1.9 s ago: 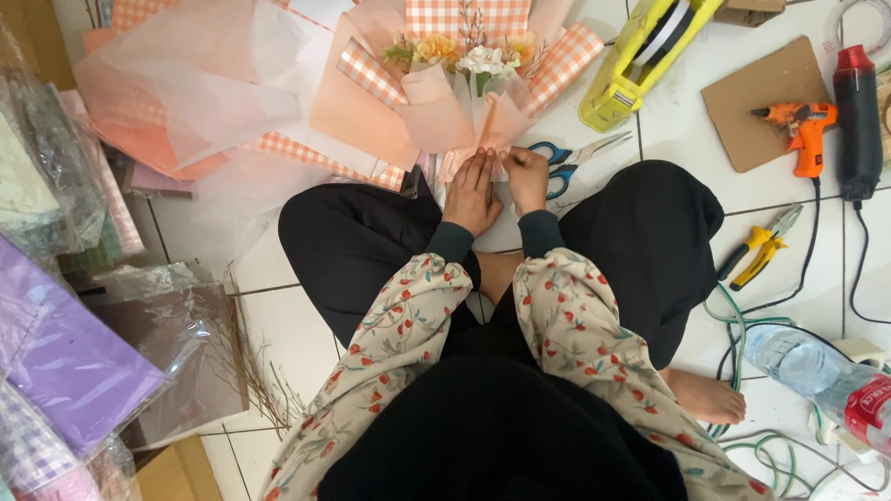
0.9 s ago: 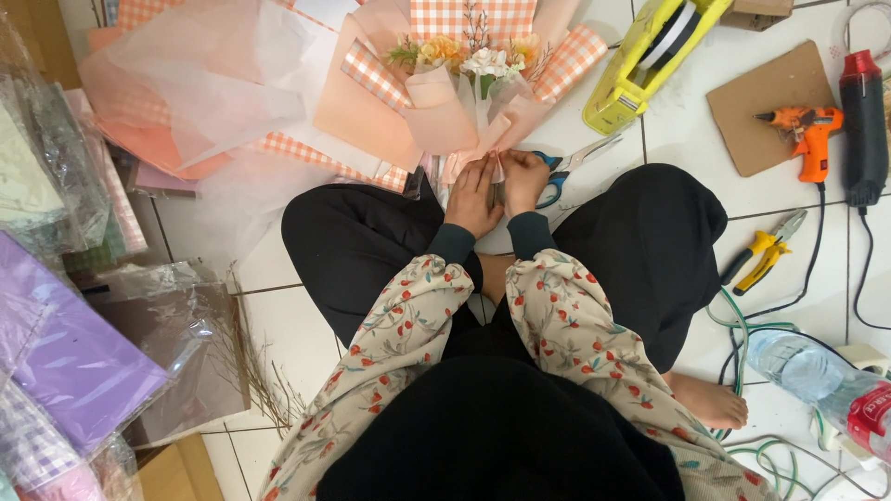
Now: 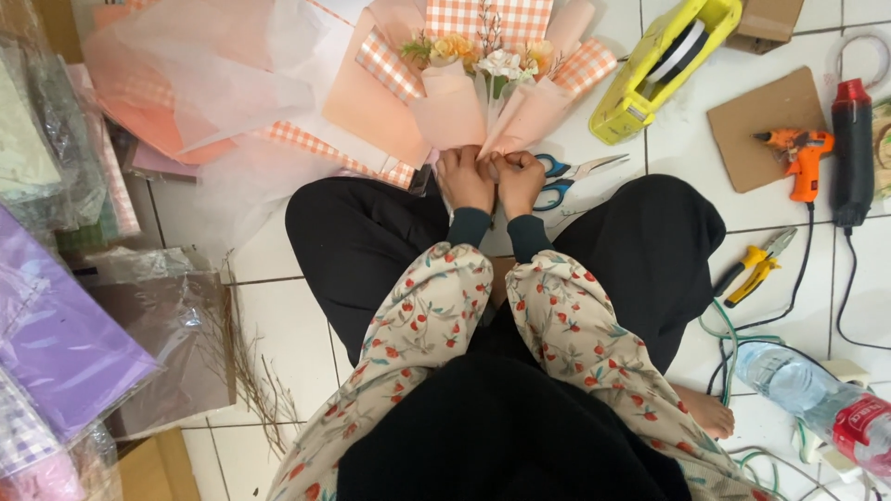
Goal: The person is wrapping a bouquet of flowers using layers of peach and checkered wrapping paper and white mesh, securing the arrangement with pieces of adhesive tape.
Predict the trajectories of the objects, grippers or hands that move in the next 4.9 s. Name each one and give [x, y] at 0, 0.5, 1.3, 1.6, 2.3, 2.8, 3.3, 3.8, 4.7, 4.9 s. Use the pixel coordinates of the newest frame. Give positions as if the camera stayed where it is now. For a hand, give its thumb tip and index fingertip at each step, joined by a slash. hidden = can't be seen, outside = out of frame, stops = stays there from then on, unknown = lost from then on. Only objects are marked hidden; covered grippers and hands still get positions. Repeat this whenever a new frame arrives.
flower bouquet in peach and checkered wrap: [482, 79] [475, 82] [472, 84] [475, 82] [508, 70] [509, 77] [512, 73] [490, 73] stops
folded peach wrapping paper piece: [526, 120] [524, 117] [515, 120] [513, 121] [532, 122] [539, 124] [542, 112] [516, 112] [490, 139] [491, 150]
left hand: [485, 160]/[478, 154] [483, 163]/[483, 161] [476, 158]/[472, 160] [473, 159]/[469, 160] [479, 136]/[476, 137] [492, 149]/[489, 147] [493, 149]/[488, 146] [488, 143]/[473, 139] [478, 149]/[462, 137] [480, 145]/[464, 137]
right hand: [497, 155]/[504, 160] [492, 157]/[498, 162] [487, 157]/[495, 161] [487, 157]/[492, 162] [497, 145]/[500, 158] [509, 152]/[515, 163] [511, 145]/[514, 158] [493, 148]/[487, 154] [480, 153]/[477, 152] [486, 158]/[482, 159]

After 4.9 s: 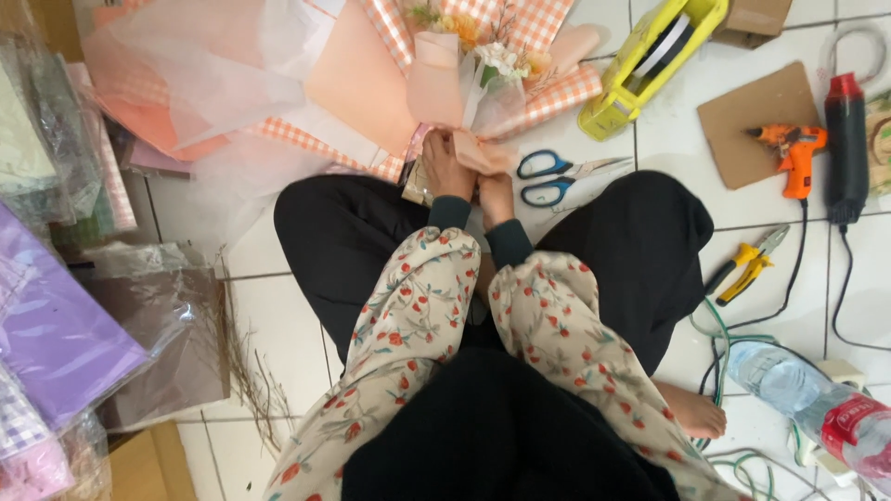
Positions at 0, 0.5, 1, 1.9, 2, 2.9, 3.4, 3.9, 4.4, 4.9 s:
folded peach wrapping paper piece: [483, 153] [488, 162] [499, 158] [501, 131] [502, 130] [500, 117] [501, 118] [505, 120] stops
left hand: [472, 148]/[456, 141] [473, 154]/[464, 147] [473, 157]/[467, 150] [476, 165]/[463, 153] [476, 164]/[463, 152] [473, 159]/[461, 146] [477, 158]/[464, 146] [477, 160]/[468, 147] stops
right hand: [479, 162]/[475, 163] [485, 187]/[490, 170] [482, 180]/[484, 173] [500, 100]/[506, 117] [504, 89]/[502, 105] [507, 112]/[510, 97] [518, 147]/[511, 141] [644, 115]/[667, 110] [603, 162]/[641, 162] [627, 141]/[613, 143]

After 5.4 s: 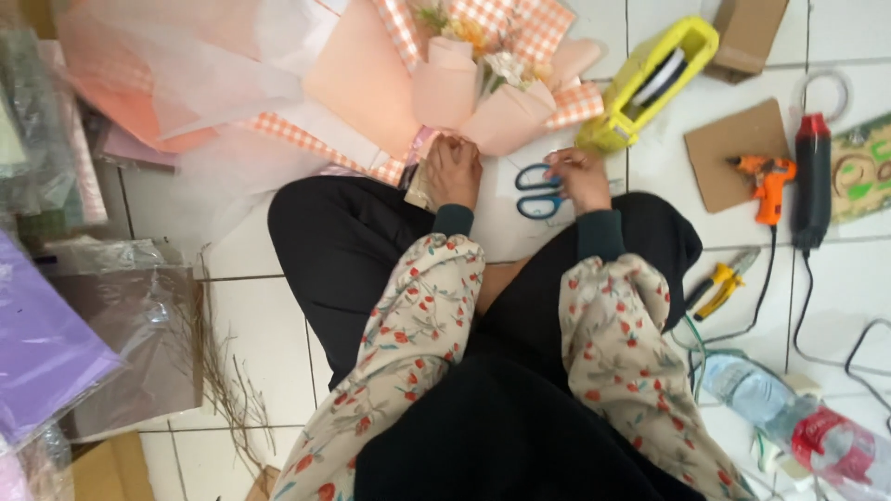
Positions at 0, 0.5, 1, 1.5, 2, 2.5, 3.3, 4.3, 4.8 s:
flower bouquet in peach and checkered wrap: [487, 79] [488, 91] [490, 91] [486, 88] [486, 82] [495, 83] [495, 85] [475, 82] [505, 87]
folded peach wrapping paper piece: [508, 118] [521, 124] [523, 123] [520, 117] [512, 113] [519, 122] [517, 121] [480, 89] [495, 94]
strip of clear tape: [554, 160] [434, 132] [448, 138] [461, 144] [474, 150] [489, 170] [483, 161] [520, 140] [552, 160]
left hand: [469, 157]/[465, 148] [475, 167]/[467, 159] [472, 170]/[459, 164] [478, 163]/[451, 142] [478, 157]/[465, 143] [486, 153]/[473, 141] [475, 151]/[468, 150] [472, 140]/[474, 139] [493, 150]/[507, 140]
right hand: [552, 161]/[549, 159] [434, 143]/[434, 131] [445, 147]/[445, 122] [438, 140]/[444, 124] [488, 150]/[486, 145] [497, 171]/[494, 172] [492, 163]/[486, 162] [532, 141]/[527, 144] [550, 158]/[555, 144]

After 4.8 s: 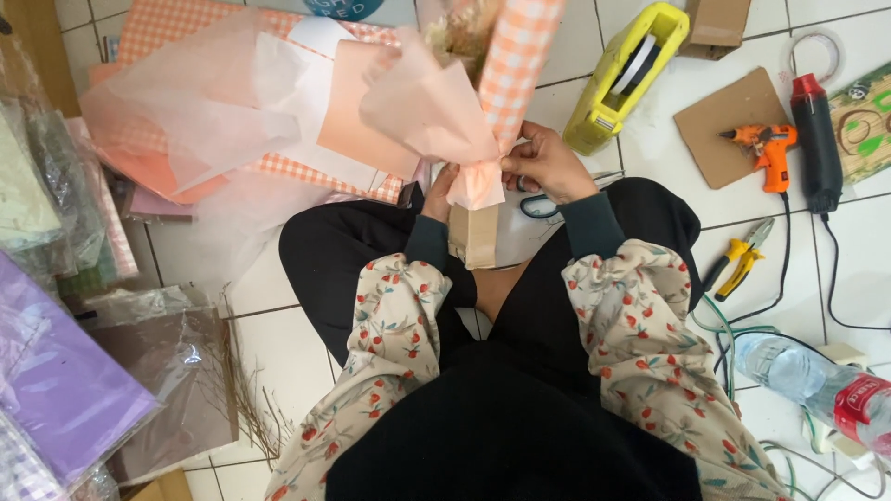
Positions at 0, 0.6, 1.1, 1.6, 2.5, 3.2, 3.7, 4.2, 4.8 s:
flower bouquet in peach and checkered wrap: [457, 100] [521, 67] [493, 71] [495, 75] [457, 130] [428, 123] [420, 97] [474, 102] [485, 96]
folded peach wrapping paper piece: [448, 109] [565, 79] [569, 84] [563, 84] [489, 141] [410, 151] [455, 120] [543, 115] [501, 135]
left hand: [456, 161]/[469, 149] [528, 123]/[517, 122] [538, 134]/[512, 129] [543, 142]/[523, 138] [473, 190]/[461, 177] [430, 195]/[449, 173] [426, 170]/[432, 155] [399, 170]/[405, 150] [429, 187]/[403, 194]
right hand: [494, 162]/[500, 147] [603, 120]/[606, 123] [542, 133]/[533, 141] [554, 148]/[547, 164] [586, 153]/[578, 160] [584, 139]/[577, 135] [495, 172]/[494, 163] [479, 175]/[493, 152] [465, 179]/[494, 147]

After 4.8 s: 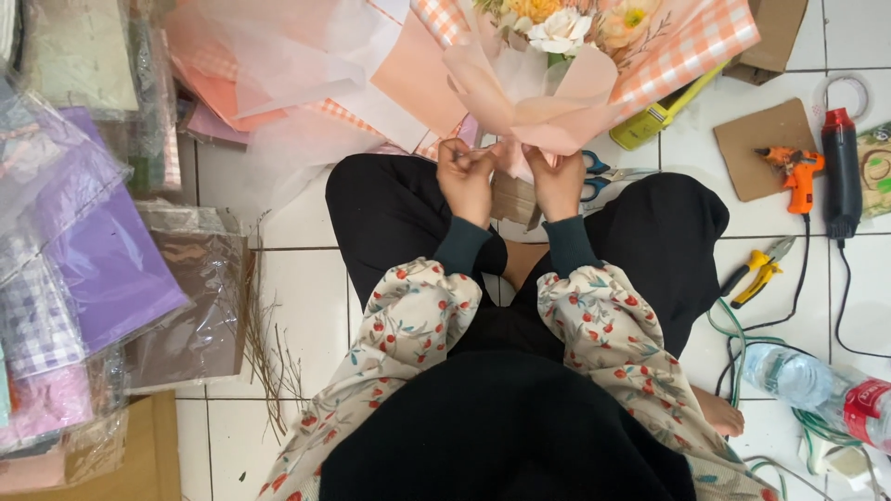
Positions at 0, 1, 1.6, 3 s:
flower bouquet in peach and checkered wrap: [564, 70] [500, 58] [481, 73] [502, 84]
folded peach wrapping paper piece: [571, 109] [551, 81] [518, 85] [536, 106]
left hand: [494, 148]/[468, 151] [516, 139]/[482, 114] [498, 137]/[485, 130] [494, 127]/[485, 138]
right hand: [526, 148]/[558, 123] [509, 155]/[529, 128] [545, 138]/[543, 145] [548, 152]/[540, 152]

